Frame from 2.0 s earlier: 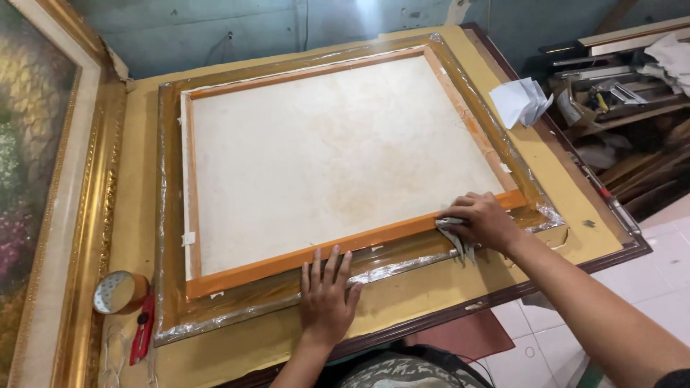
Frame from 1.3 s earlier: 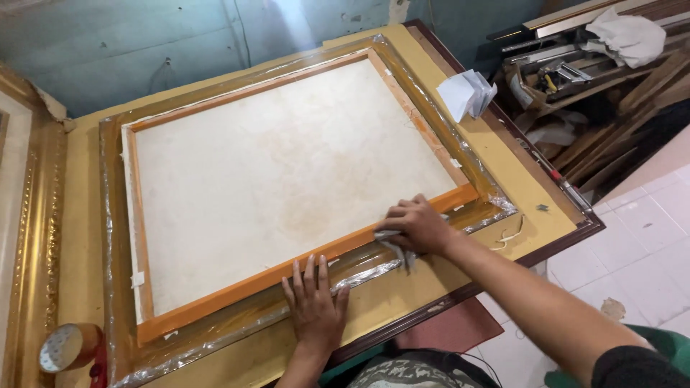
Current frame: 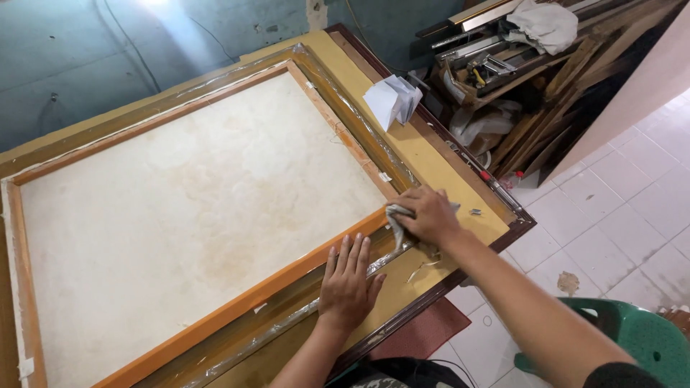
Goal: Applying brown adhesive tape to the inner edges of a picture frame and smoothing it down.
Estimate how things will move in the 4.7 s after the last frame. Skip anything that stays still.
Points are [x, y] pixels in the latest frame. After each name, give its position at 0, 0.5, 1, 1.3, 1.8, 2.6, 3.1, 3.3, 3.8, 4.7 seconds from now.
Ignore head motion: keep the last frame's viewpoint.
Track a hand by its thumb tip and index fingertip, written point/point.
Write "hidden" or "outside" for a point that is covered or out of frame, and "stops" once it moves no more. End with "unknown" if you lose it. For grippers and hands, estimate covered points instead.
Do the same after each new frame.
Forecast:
grey cloth rag: [401, 224] [401, 209] [399, 218] [327, 282] [154, 387] outside outside stops
left hand: [385, 275]/[368, 240] [385, 274]/[365, 247] [369, 273]/[346, 241] [306, 313]/[280, 283] outside outside outside outside outside outside
right hand: [393, 214]/[387, 202] [396, 197]/[397, 190] [396, 207]/[394, 199] [312, 268]/[308, 257] [136, 384]/[123, 381] outside outside outside outside outside

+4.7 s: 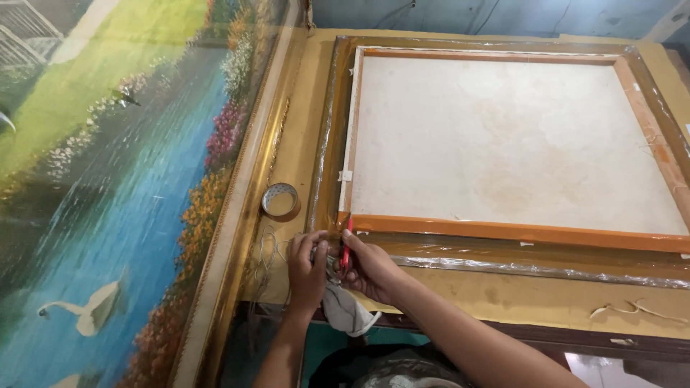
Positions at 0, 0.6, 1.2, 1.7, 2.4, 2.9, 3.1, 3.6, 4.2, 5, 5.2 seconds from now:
grey cloth rag: [345, 309] [345, 309] [345, 309] [345, 309] [345, 309] [345, 309] [345, 309] [345, 309] [350, 294] [468, 247] [516, 248]
red utility knife: [346, 246] [551, 245] outside outside outside outside outside outside stops
left hand: [322, 239]/[327, 232] [471, 262]/[450, 222] [638, 283]/[619, 229] outside outside outside outside [552, 243]/[541, 207] [338, 280]/[323, 274] [458, 235]/[450, 225] [507, 246]/[503, 233]
right hand: [339, 231]/[337, 257] [557, 247]/[522, 251] outside outside outside outside outside [573, 196]/[572, 181] [355, 273]/[347, 258] [469, 239]/[463, 225] [517, 237]/[514, 228]

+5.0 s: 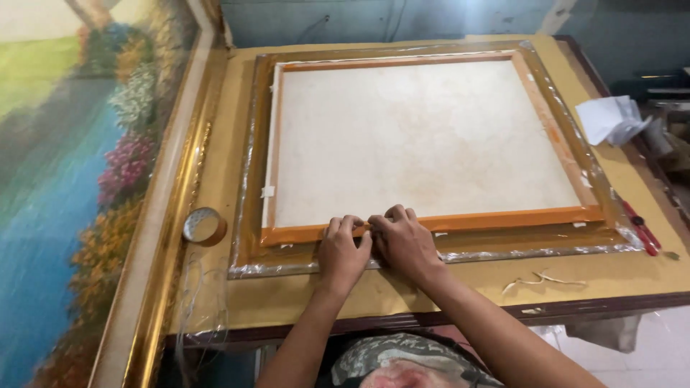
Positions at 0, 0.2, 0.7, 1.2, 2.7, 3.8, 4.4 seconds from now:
grey cloth rag: [377, 246] [426, 238] [559, 212] [581, 216] [309, 247] [291, 243] [459, 223]
left hand: [367, 235]/[361, 226] [414, 239]/[410, 227] [486, 238]/[488, 219] [489, 228]/[490, 214] [292, 254]/[259, 238] [292, 253]/[257, 239] [286, 252]/[263, 237]
right hand: [380, 237]/[374, 225] [425, 229]/[423, 221] [548, 217]/[547, 205] [563, 214]/[561, 206] [284, 231]/[283, 227] [276, 228]/[277, 220] [465, 217]/[452, 211]

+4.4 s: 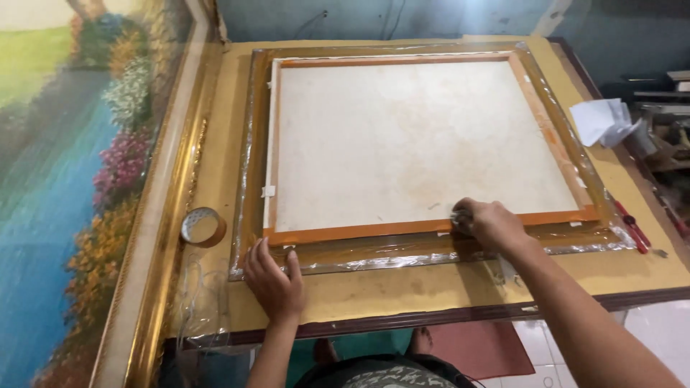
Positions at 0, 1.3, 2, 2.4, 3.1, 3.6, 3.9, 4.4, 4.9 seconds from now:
grey cloth rag: [466, 224] [504, 219] [599, 235] [659, 191] [656, 213] stops
roll of brown tape: [203, 227] [203, 227] [203, 227] [203, 227] [203, 227] [210, 224] [287, 224] [377, 217] [460, 201]
left hand: [290, 254]/[266, 239] [532, 213]/[528, 189] [531, 220]/[519, 213] [537, 215]/[524, 209] [323, 234]/[316, 220] [215, 236]/[216, 228] [275, 249]/[278, 233] [374, 235]/[384, 222] [471, 224]/[477, 214]
right hand: [469, 217]/[456, 211] [503, 242]/[505, 239] [614, 231]/[611, 210] [656, 196]/[651, 190] [418, 203]/[412, 196] [316, 240]/[307, 238] [297, 237]/[299, 201] [384, 240]/[377, 185] [497, 210]/[502, 198]

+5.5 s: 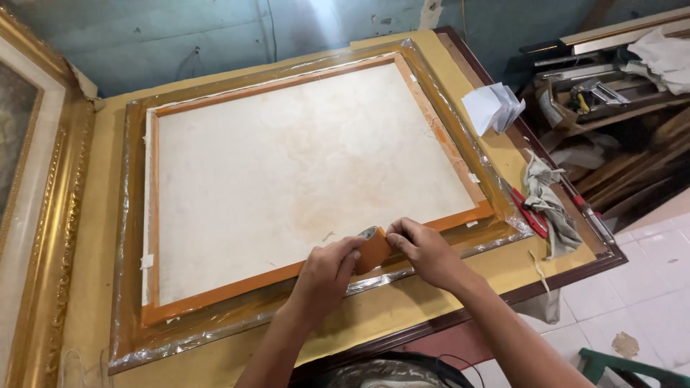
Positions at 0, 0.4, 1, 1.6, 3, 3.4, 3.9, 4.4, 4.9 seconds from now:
roll of brown tape: [370, 249] [414, 240] [391, 253] [433, 253] [428, 244] [431, 243] stops
left hand: [355, 252]/[367, 247] [414, 247]/[410, 239] [378, 271]/[383, 245] [438, 268]/[430, 242] [434, 258]/[423, 235] [436, 257]/[426, 233] [431, 259]/[424, 238] [431, 254]/[421, 242] [429, 251]/[420, 240]
right hand: [389, 235]/[390, 244] [430, 235]/[427, 238] [507, 218]/[506, 223] [522, 220]/[525, 229] [519, 205]/[521, 214] [518, 204]/[521, 215] [515, 215]/[517, 224] stops

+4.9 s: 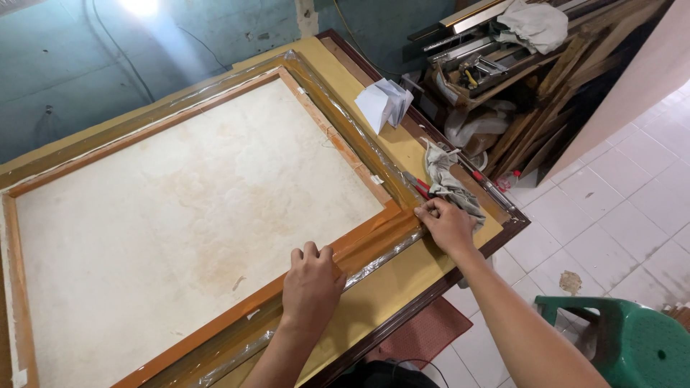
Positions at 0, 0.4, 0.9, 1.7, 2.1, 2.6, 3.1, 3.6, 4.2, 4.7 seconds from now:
grey cloth rag: [447, 180] [447, 180] [447, 180] [447, 180] [447, 180] [447, 180] [447, 180] [447, 180] [444, 174] [404, 207]
right hand: [415, 209]/[422, 217] [417, 207]/[422, 217] [413, 208]/[420, 214] [416, 211]/[409, 201] [407, 212]/[405, 211] [407, 211]/[406, 199] [406, 234]/[405, 208] [420, 209]/[416, 212] [445, 194]/[444, 187] [409, 207]/[410, 196]

